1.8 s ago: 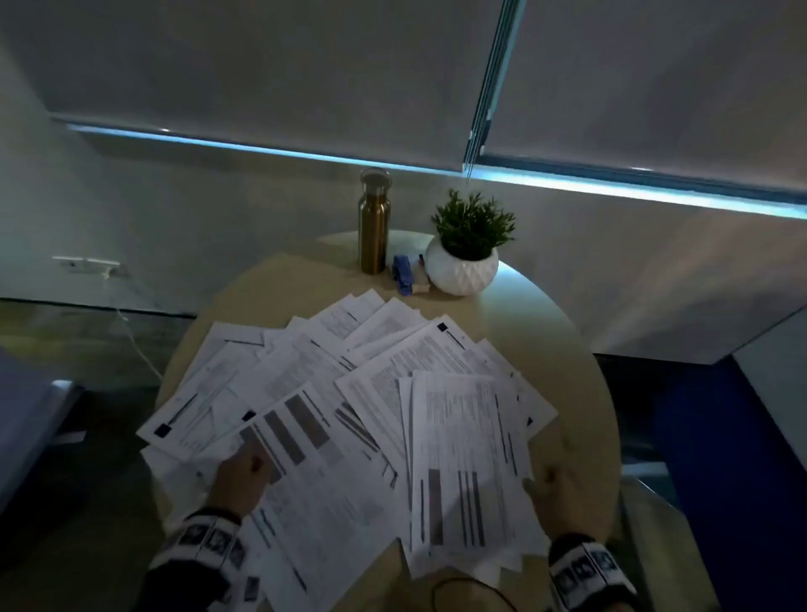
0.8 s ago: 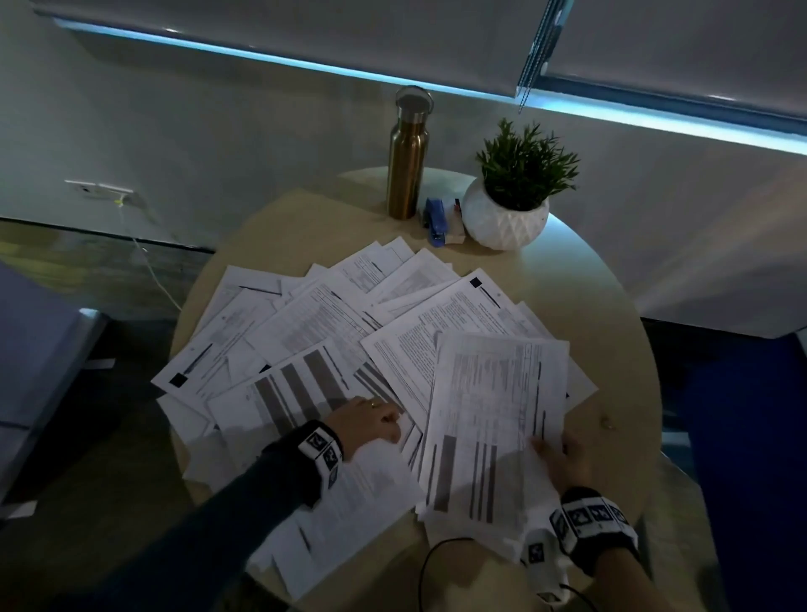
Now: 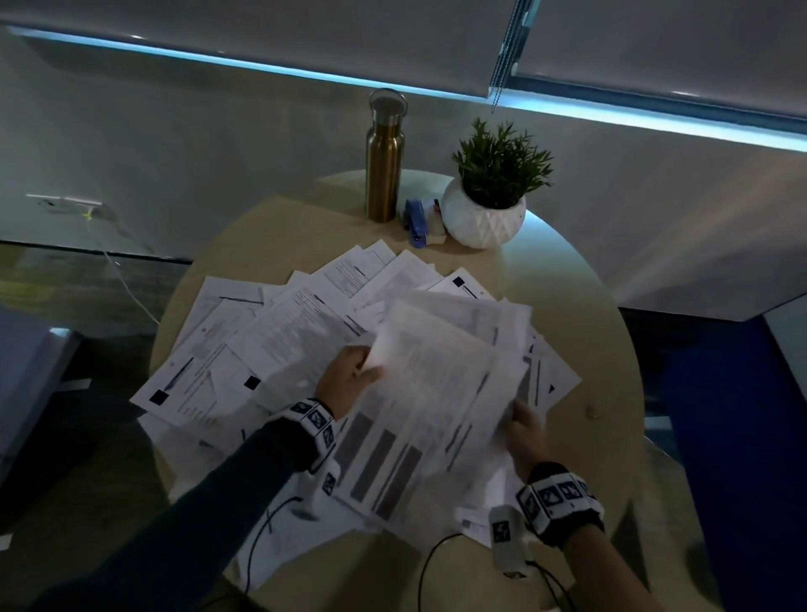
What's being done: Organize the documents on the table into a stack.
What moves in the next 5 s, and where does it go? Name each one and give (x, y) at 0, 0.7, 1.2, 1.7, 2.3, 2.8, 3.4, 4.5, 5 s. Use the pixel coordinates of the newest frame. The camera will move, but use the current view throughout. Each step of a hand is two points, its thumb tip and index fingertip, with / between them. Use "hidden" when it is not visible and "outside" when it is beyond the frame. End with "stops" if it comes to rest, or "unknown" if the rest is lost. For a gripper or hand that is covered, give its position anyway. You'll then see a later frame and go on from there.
stack of printed documents: (435, 410) (340, 423) (322, 420) (336, 430) (398, 400) (368, 332) (297, 377) (266, 400) (296, 401)
sheet with three thick grey bars: (414, 410) (333, 424) (313, 426) (323, 434) hidden hidden hidden hidden hidden
text pages with black square logo: (460, 288) (445, 341) (461, 375) (618, 331) (402, 398) (368, 330) (296, 376) (265, 399) (295, 399)
forms with thin dark stripes: hidden hidden hidden hidden hidden (405, 473) (418, 436) (490, 390) (492, 407)
left hand: (384, 367)/(378, 362) (311, 417)/(291, 392) (295, 423)/(274, 403) (291, 421)/(271, 398) (342, 355)/(357, 352) (319, 348)/(270, 308) (257, 398)/(235, 374) (231, 432)/(218, 414) (255, 421)/(217, 390)
right hand: (501, 411)/(487, 410) (453, 359)/(494, 395) (494, 388)/(499, 396) (639, 371)/(638, 370) (450, 365)/(454, 371) (443, 361)/(448, 361) (417, 389)/(459, 367) (501, 438)/(523, 438) (497, 442)/(527, 443)

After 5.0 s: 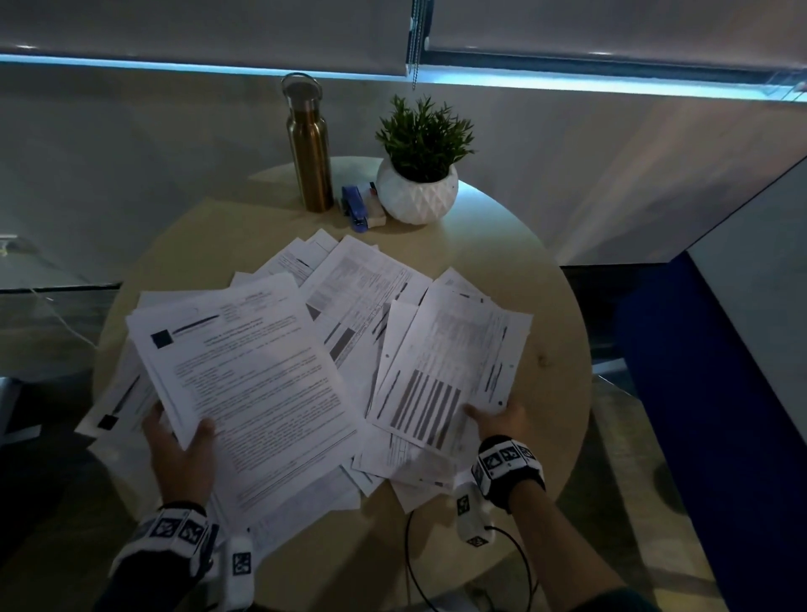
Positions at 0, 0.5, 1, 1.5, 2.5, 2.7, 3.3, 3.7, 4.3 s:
stack of printed documents: (252, 397) (270, 407) (338, 392) (326, 401) (284, 414) (288, 413) (286, 412) (316, 402) (330, 388)
text pages with black square logo: (252, 397) (270, 407) (283, 358) (297, 308) hidden hidden hidden hidden hidden
forms with thin dark stripes: (451, 372) (464, 357) (350, 366) (326, 420) (284, 414) (288, 413) (280, 412) (310, 395) hidden
left hand: (212, 424)/(166, 401) (223, 424)/(177, 384) (246, 377)/(268, 369) (281, 405)/(232, 361) (264, 430)/(255, 403) (262, 431)/(254, 404) (257, 427)/(251, 399) (282, 415)/(275, 379) (304, 405)/(256, 364)
right hand: (459, 404)/(488, 400) (501, 383)/(509, 383) (386, 387)/(395, 379) (370, 404)/(394, 358) (439, 426)/(473, 427) (458, 422)/(473, 416) (533, 391)/(534, 392) (480, 372)/(483, 374) (409, 362)/(436, 357)

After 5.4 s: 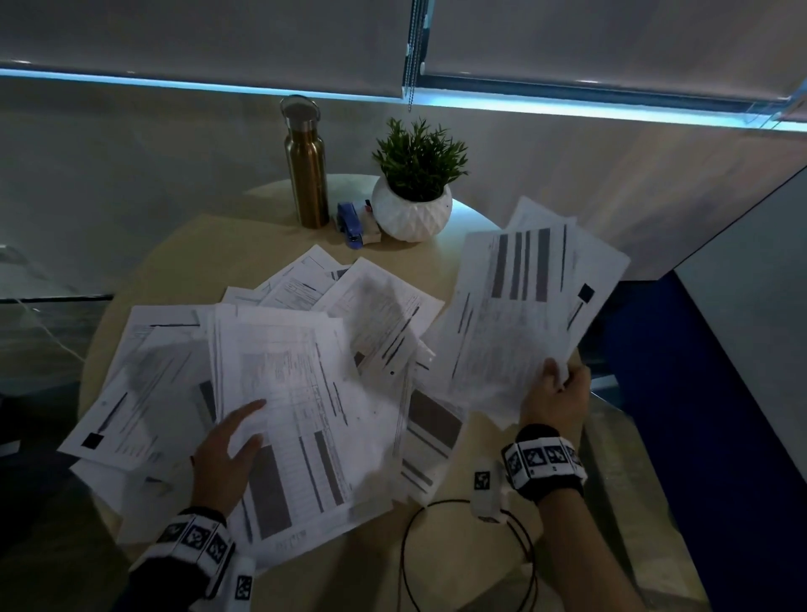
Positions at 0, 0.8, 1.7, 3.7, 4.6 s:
stack of printed documents: (296, 429) (336, 433) (332, 463) (159, 471) (121, 485)
left hand: (259, 432)/(263, 398) (291, 410)/(298, 409) (276, 448)/(233, 396) (133, 518)/(84, 522) (104, 533)/(53, 531)
right hand: (559, 357)/(556, 368) (406, 405)/(410, 424) (371, 431)/(389, 402) (438, 409)/(432, 430) (454, 330)/(453, 341)

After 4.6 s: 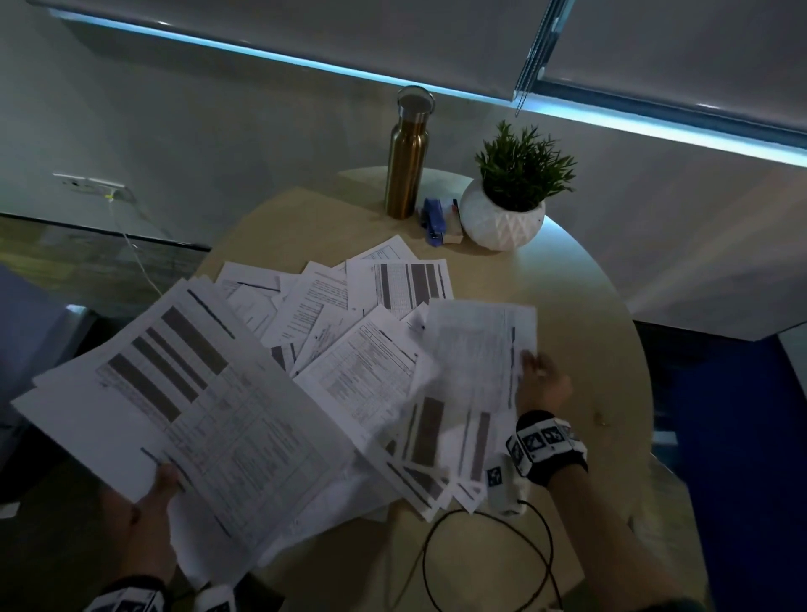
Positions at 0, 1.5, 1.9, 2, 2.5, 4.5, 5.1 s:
right hand: (528, 350)/(523, 360) (401, 373)/(398, 363) (383, 352)/(385, 342) (383, 353)/(388, 342) (427, 314)/(431, 322) unknown

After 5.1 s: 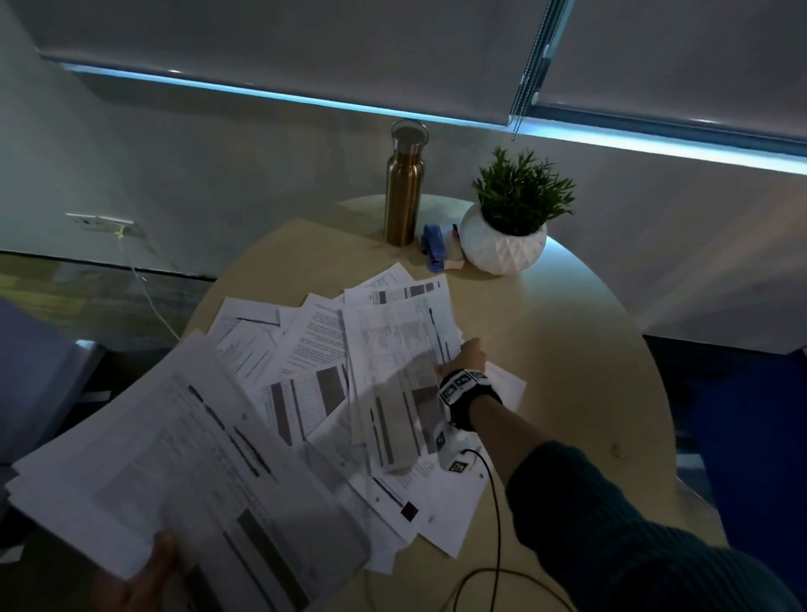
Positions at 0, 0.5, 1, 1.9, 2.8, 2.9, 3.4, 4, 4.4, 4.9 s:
stack of printed documents: hidden (272, 468) (332, 442) (229, 485) (337, 410) (399, 433) (436, 449) (551, 438) (551, 431) (540, 427)

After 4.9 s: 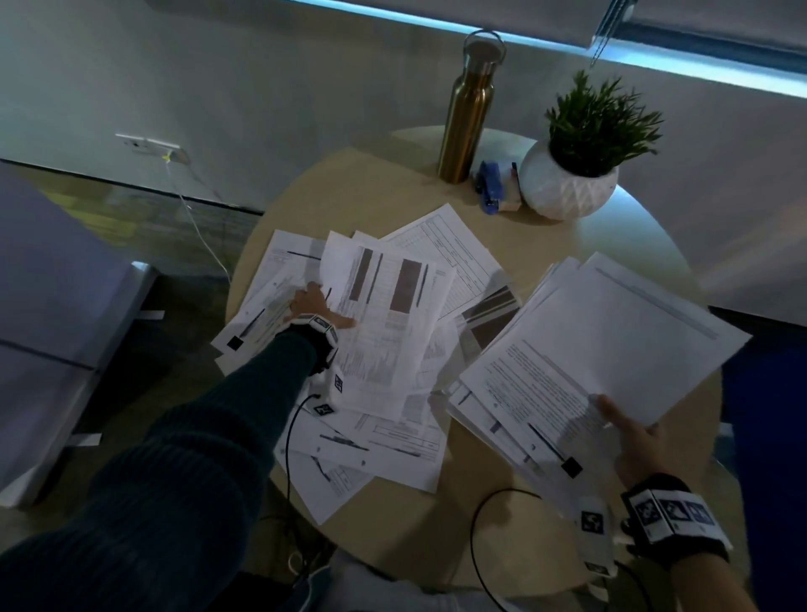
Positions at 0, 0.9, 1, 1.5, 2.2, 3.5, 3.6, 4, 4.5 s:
stack of printed documents: (590, 372) (495, 327) (496, 334) (544, 360) (593, 383) (614, 344) (613, 333) (518, 310) (594, 325)
sheets with blank table grid: (451, 250) (451, 250) (451, 250) (413, 274) (410, 315) (448, 261) (464, 258) (516, 309) (597, 325)
left hand: (355, 325)/(310, 287) (443, 291)/(415, 279) (446, 306)/(408, 286) (389, 313)/(331, 310) (406, 370)/(419, 389) (403, 266)/(388, 219) (411, 251)/(412, 214) (476, 316)/(440, 273) (429, 349)/(405, 320)
right hand: (598, 396)/(607, 395) (542, 342)/(545, 332) (561, 322)/(537, 326) (580, 382)/(585, 365) (624, 407)/(633, 397) (649, 374)/(658, 364) (629, 356)/(637, 346) (597, 331)/(573, 323) (625, 354)/(680, 323)

